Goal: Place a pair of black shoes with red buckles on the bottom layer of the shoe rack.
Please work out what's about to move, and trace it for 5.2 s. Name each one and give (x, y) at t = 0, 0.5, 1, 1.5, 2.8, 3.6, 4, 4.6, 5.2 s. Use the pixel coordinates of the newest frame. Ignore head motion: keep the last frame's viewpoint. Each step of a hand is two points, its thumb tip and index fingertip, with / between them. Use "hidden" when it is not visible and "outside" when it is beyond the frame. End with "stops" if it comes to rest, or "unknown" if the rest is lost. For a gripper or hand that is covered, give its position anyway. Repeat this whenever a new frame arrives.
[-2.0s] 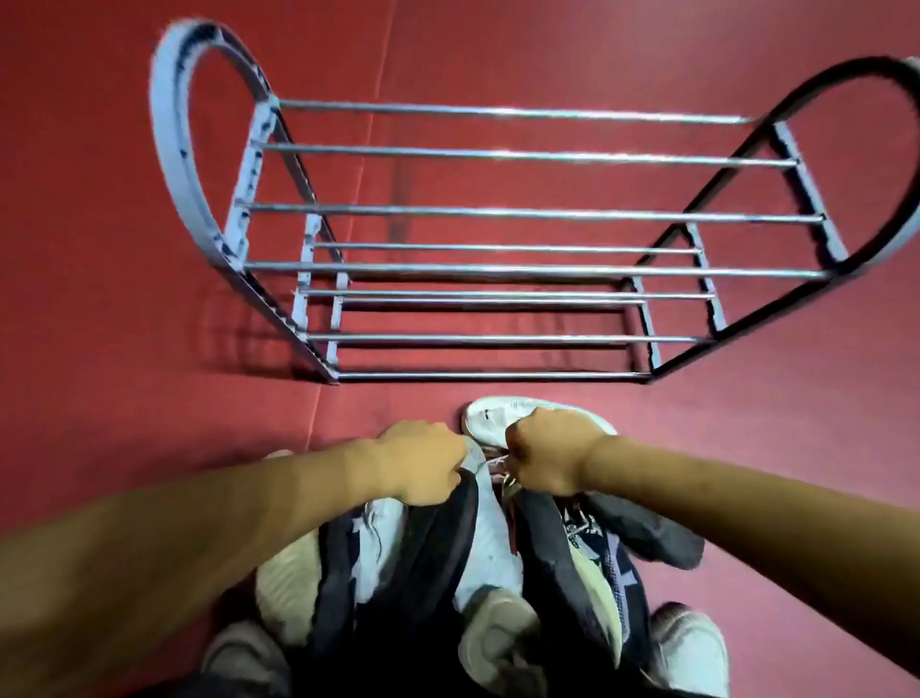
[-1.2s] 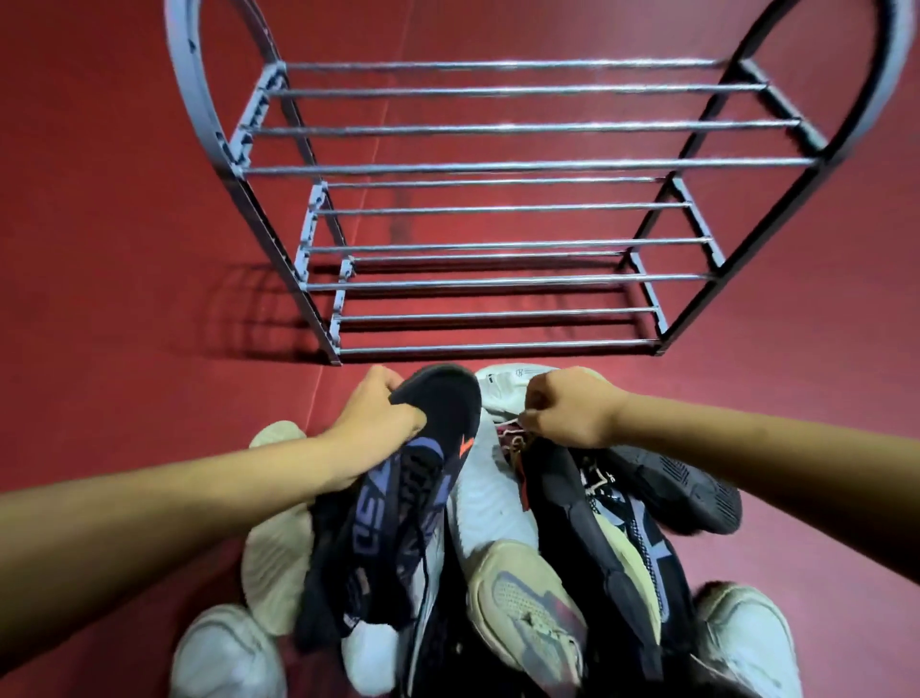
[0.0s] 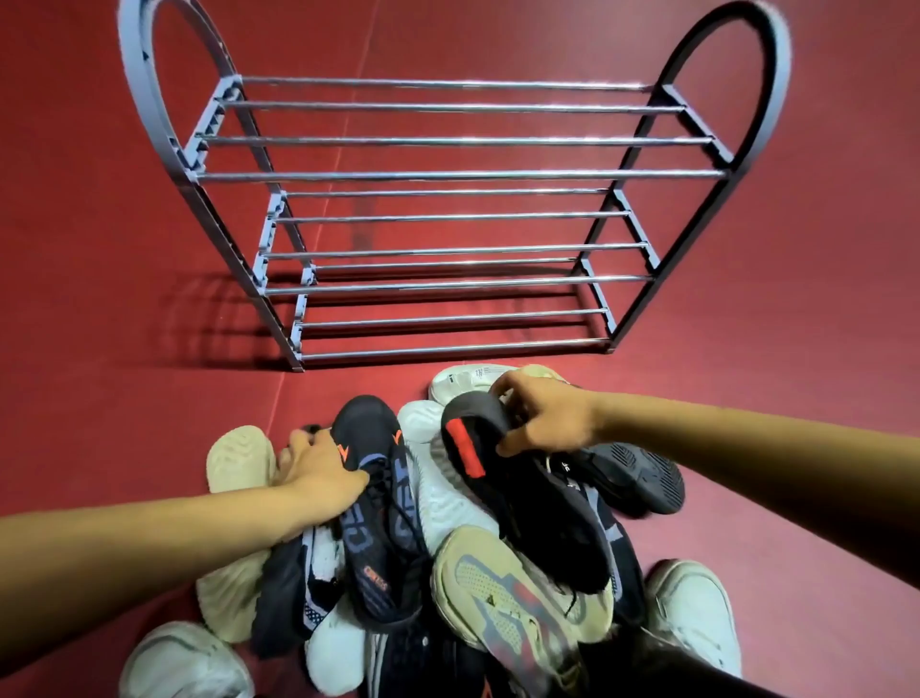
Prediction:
black shoe with red tabs: (526, 489) (520, 494) (514, 484) (465, 430) (400, 480) (438, 454) (452, 343) (434, 287) (397, 276)
black shoe with red tabs: (621, 472) (601, 447) (609, 409) (612, 394) (437, 439) (390, 438) (382, 344) (360, 301) (345, 282)
black sneaker marked 750: (378, 511) (357, 463) stops
left hand: (367, 474)/(333, 440) (467, 477)/(437, 444) (459, 472)/(428, 451) (416, 394)/(363, 428) (402, 441)/(398, 486) (370, 438)/(353, 471) (352, 342)/(350, 372) (394, 366)/(332, 332) (373, 351)/(343, 336)
right hand: (501, 450)/(497, 406) (536, 407)/(551, 345) (618, 378)/(614, 374) (619, 353)/(610, 359) (459, 400)/(464, 428) (459, 439)/(473, 461) (481, 330)/(488, 353) (436, 339)/(460, 328) (377, 352)/(403, 333)

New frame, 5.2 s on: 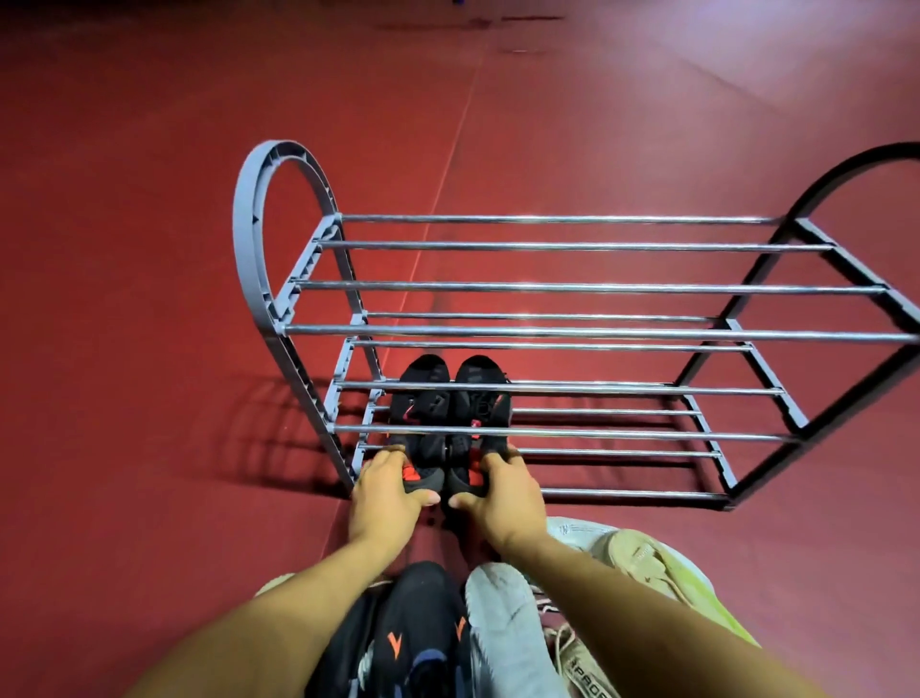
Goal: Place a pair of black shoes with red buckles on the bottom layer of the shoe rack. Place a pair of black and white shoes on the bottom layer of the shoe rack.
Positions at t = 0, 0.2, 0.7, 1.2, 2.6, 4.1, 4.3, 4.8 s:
black shoe with red tabs: (480, 422) (467, 419) (454, 428) stops
black shoe with red tabs: (420, 422) (407, 418) (395, 422) stops
black sneaker marked 750: (424, 640) (424, 640) (424, 640) outside (521, 567) (535, 657) stops
black and white patterned sneaker: (352, 640) (352, 640) (352, 640) (352, 640) (324, 645) outside outside outside
left hand: (441, 496)/(410, 474) (419, 486)/(393, 471) (405, 493)/(387, 474) (442, 620)/(408, 597) (327, 491)/(334, 476) (403, 601)/(393, 581) (402, 604)/(392, 582) (420, 624)/(384, 591)
right hand: (447, 500)/(476, 475) (446, 498)/(462, 475) (457, 496)/(455, 467) (556, 549)/(544, 553) (557, 497)/(543, 513) (641, 688)/(600, 616) (632, 672)/(582, 615) (778, 600)/(714, 526)

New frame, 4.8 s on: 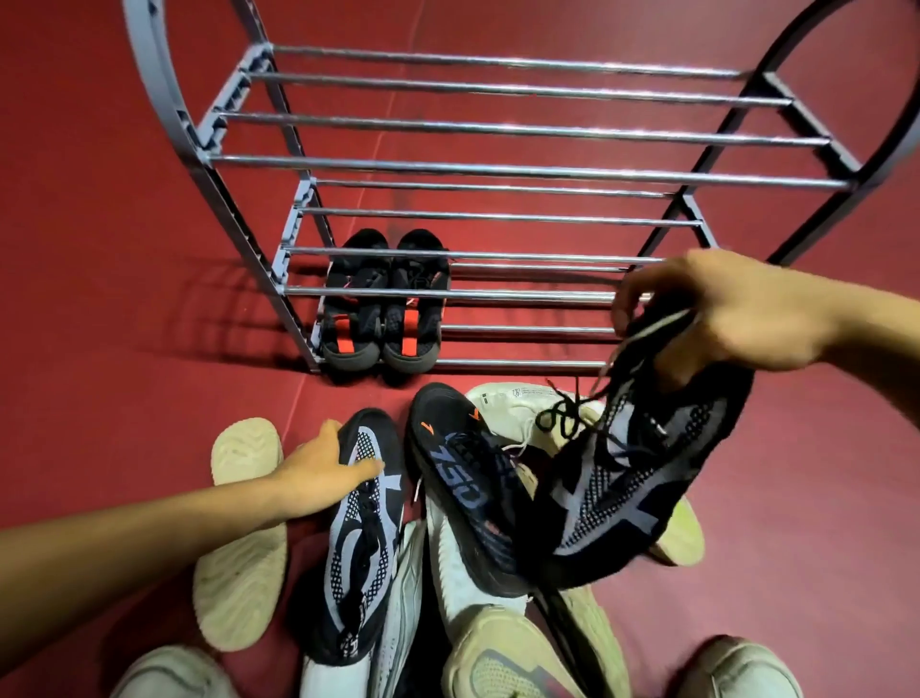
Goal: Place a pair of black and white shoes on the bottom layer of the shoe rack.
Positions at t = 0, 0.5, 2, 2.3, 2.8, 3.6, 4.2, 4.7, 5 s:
black and white patterned sneaker: (354, 535) (360, 535) (573, 412) (579, 363) (555, 335) (548, 303) (545, 300) (540, 298) (532, 295)
black and white patterned sneaker: (640, 446) (497, 481) (494, 481) (499, 370) (499, 310) (496, 297) (487, 286) stops
left hand: (382, 463)/(350, 441) (382, 568)/(358, 545) (474, 498)/(443, 549) (465, 386)/(439, 427) (469, 326)/(460, 334) (486, 350)/(480, 341) (494, 355)/(480, 329) (463, 352)/(469, 325) (460, 347)/(469, 338)
right hand: (676, 386)/(636, 343) (506, 526)/(538, 532) (585, 410)/(568, 411) (591, 349)/(594, 365) (571, 329)/(580, 345) (529, 366)/(555, 342) (551, 373)/(562, 346) (549, 351)/(551, 337) (535, 357)/(528, 334)

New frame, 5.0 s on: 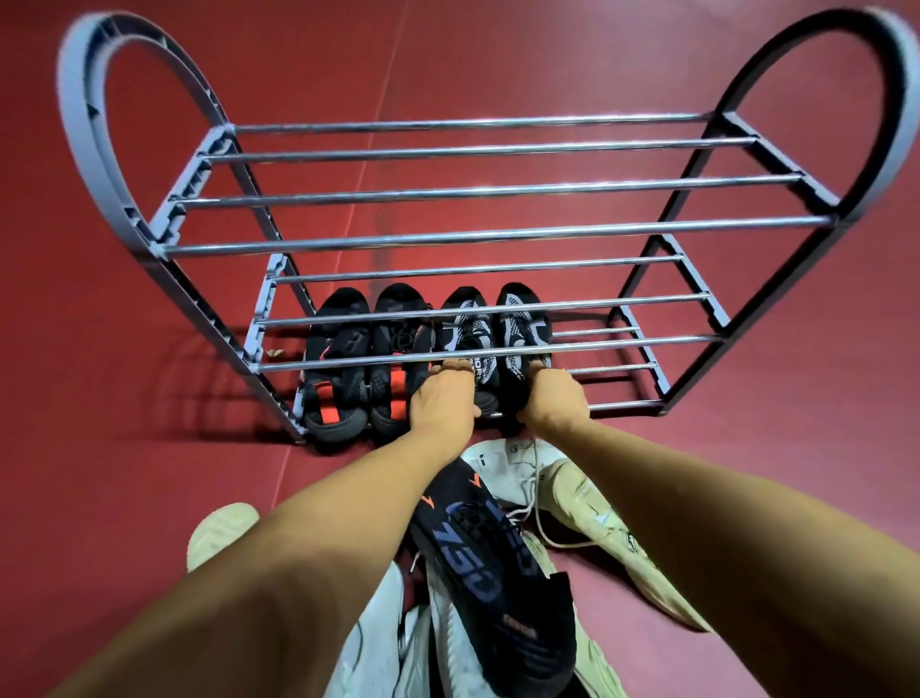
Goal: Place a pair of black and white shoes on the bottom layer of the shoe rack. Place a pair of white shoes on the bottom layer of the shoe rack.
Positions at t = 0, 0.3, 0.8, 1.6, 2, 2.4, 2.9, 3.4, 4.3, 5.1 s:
black sneaker marked 750: (492, 576) (492, 576) (486, 580) (598, 549) (575, 625) stops
white sneaker with green marks: (369, 640) (369, 640) outside (301, 573) (344, 564) (339, 556) (278, 538) stops
white sneaker with green marks: (415, 651) (415, 651) (415, 651) (415, 651) (415, 651) (415, 651) (415, 651) (415, 651) outside (408, 543)
white sneaker with black lettering: (454, 640) (454, 640) (454, 640) (454, 640) (481, 627) (480, 620) (462, 526) (457, 594) (516, 547) (515, 551)
left hand: (453, 405)/(461, 394) (426, 420)/(430, 411) (382, 669)/(343, 641) (322, 511)/(335, 514) (366, 537)/(381, 533) (270, 483)/(277, 488) (360, 479)/(411, 569) (400, 557)/(460, 538) (457, 660)/(439, 604) outside/(399, 659)
right hand: (532, 409)/(523, 384) (529, 431)/(543, 393) (478, 477)/(473, 468) (555, 549)/(553, 479) (483, 639)/(429, 560) (491, 661)/(427, 664) (483, 561)/(504, 543) (483, 565)/(472, 499) (494, 498)/(534, 532) (486, 500)/(529, 529)

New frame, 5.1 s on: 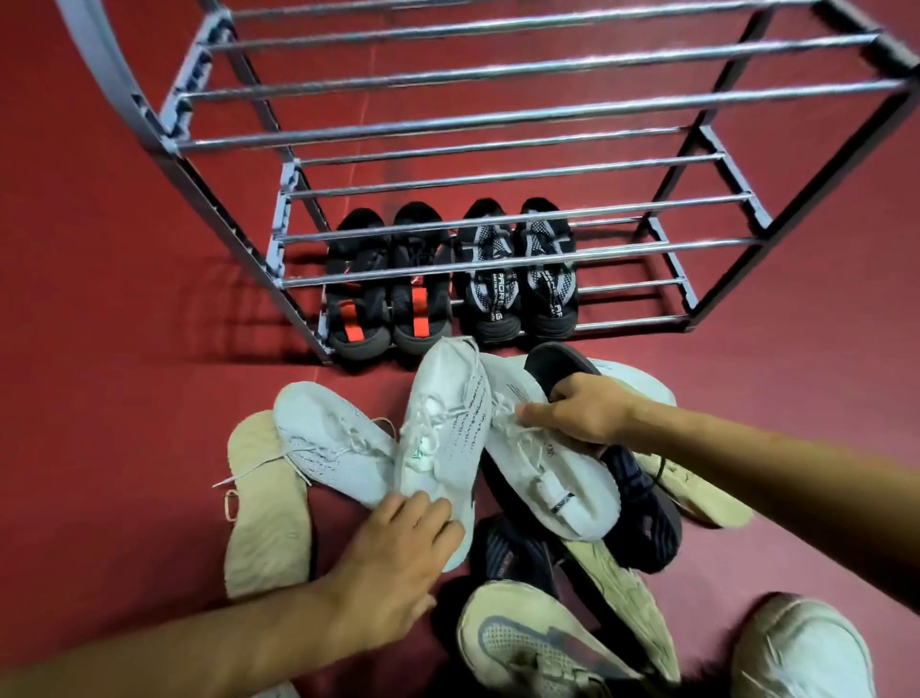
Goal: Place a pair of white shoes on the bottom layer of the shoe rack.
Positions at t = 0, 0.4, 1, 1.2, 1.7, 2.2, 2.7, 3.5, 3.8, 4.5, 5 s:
white sneaker with green marks: (440, 446) (440, 448) (408, 445) (368, 465) (447, 465) (405, 471) (423, 420) stops
white sneaker with black lettering: (543, 449) (542, 450) (512, 444) (520, 433) (539, 476) (534, 465) (534, 465) (534, 465) (534, 465) (593, 417) (680, 296)
white sneaker with black lettering: (625, 383) (625, 383) (625, 383) (625, 383) (625, 383) (625, 383) (613, 376) (681, 345) (443, 440) (465, 474) (612, 336)
left hand: (417, 614)/(435, 545) (441, 476)/(410, 447) (380, 446)/(382, 450) (335, 469)/(337, 477) (411, 474)/(417, 458) (371, 474)/(358, 469) (477, 475)/(468, 452) (570, 473)/(509, 362) (462, 454)/(450, 455) (473, 508)/(471, 470) (585, 316)/(584, 346)
right hand: (512, 408)/(555, 435) (514, 411)/(553, 436) (515, 414)/(534, 442) (519, 388)/(538, 435) (462, 374)/(486, 420) (582, 362)/(618, 374) (628, 379)/(624, 361) (654, 315)/(655, 291) (530, 259)/(517, 329) (606, 385)/(632, 432) (697, 297)/(681, 327)

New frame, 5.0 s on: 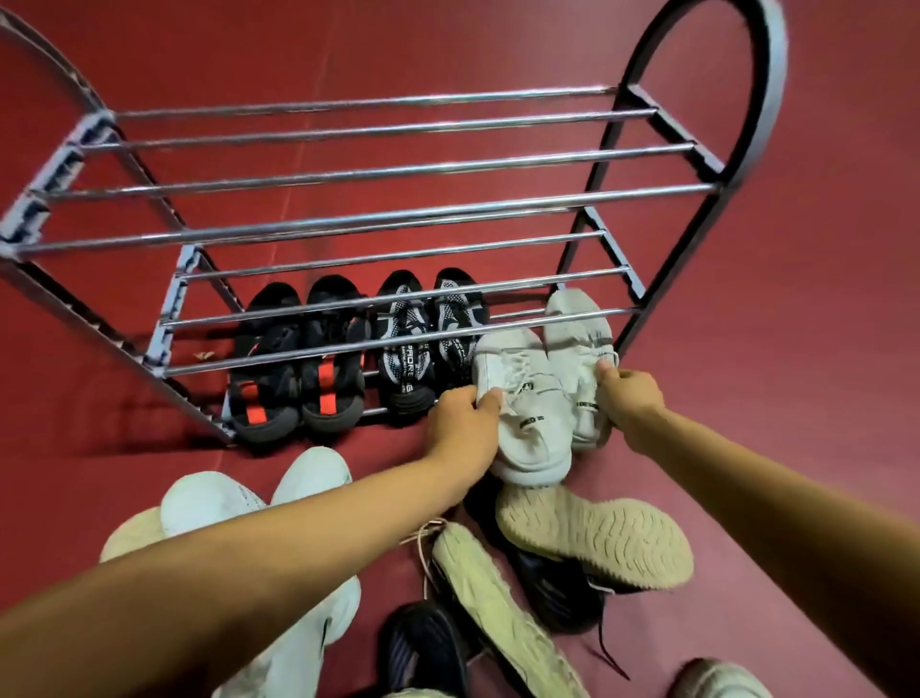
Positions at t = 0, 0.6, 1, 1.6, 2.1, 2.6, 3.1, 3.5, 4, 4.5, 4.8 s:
white sneaker with green marks: (213, 511) (213, 511) (213, 511) (213, 511) (213, 511) (236, 532) (224, 540) (258, 558) (292, 588) (239, 502) (243, 426)
white sneaker with green marks: (299, 554) (299, 554) (299, 554) (299, 554) (299, 554) (299, 554) (302, 565) (366, 568) (373, 546) (375, 480) (344, 424)
white sneaker with black lettering: (582, 363) (588, 372) (592, 340) (584, 335) stops
white sneaker with black lettering: (522, 406) (526, 373) (533, 332) (531, 324) (533, 322) (523, 325) stops
left hand: (493, 387)/(495, 417) (525, 422)/(485, 430) (529, 366)/(536, 401) (532, 361)/(519, 376) (527, 371)/(523, 346) (267, 524)/(202, 573) (311, 539)/(323, 597) (316, 566)/(297, 588) (290, 590)/(298, 616) (217, 493)/(184, 528) (219, 431)/(210, 457)
right hand: (602, 360)/(592, 389) (581, 466)/(620, 438) (604, 371)/(618, 388) (588, 412)/(591, 408) (597, 424)/(588, 418) (496, 450)/(498, 463) (317, 571)/(331, 568) (383, 558)/(405, 571) (402, 534)/(406, 522) (437, 460)/(431, 488) (413, 429)/(399, 454)

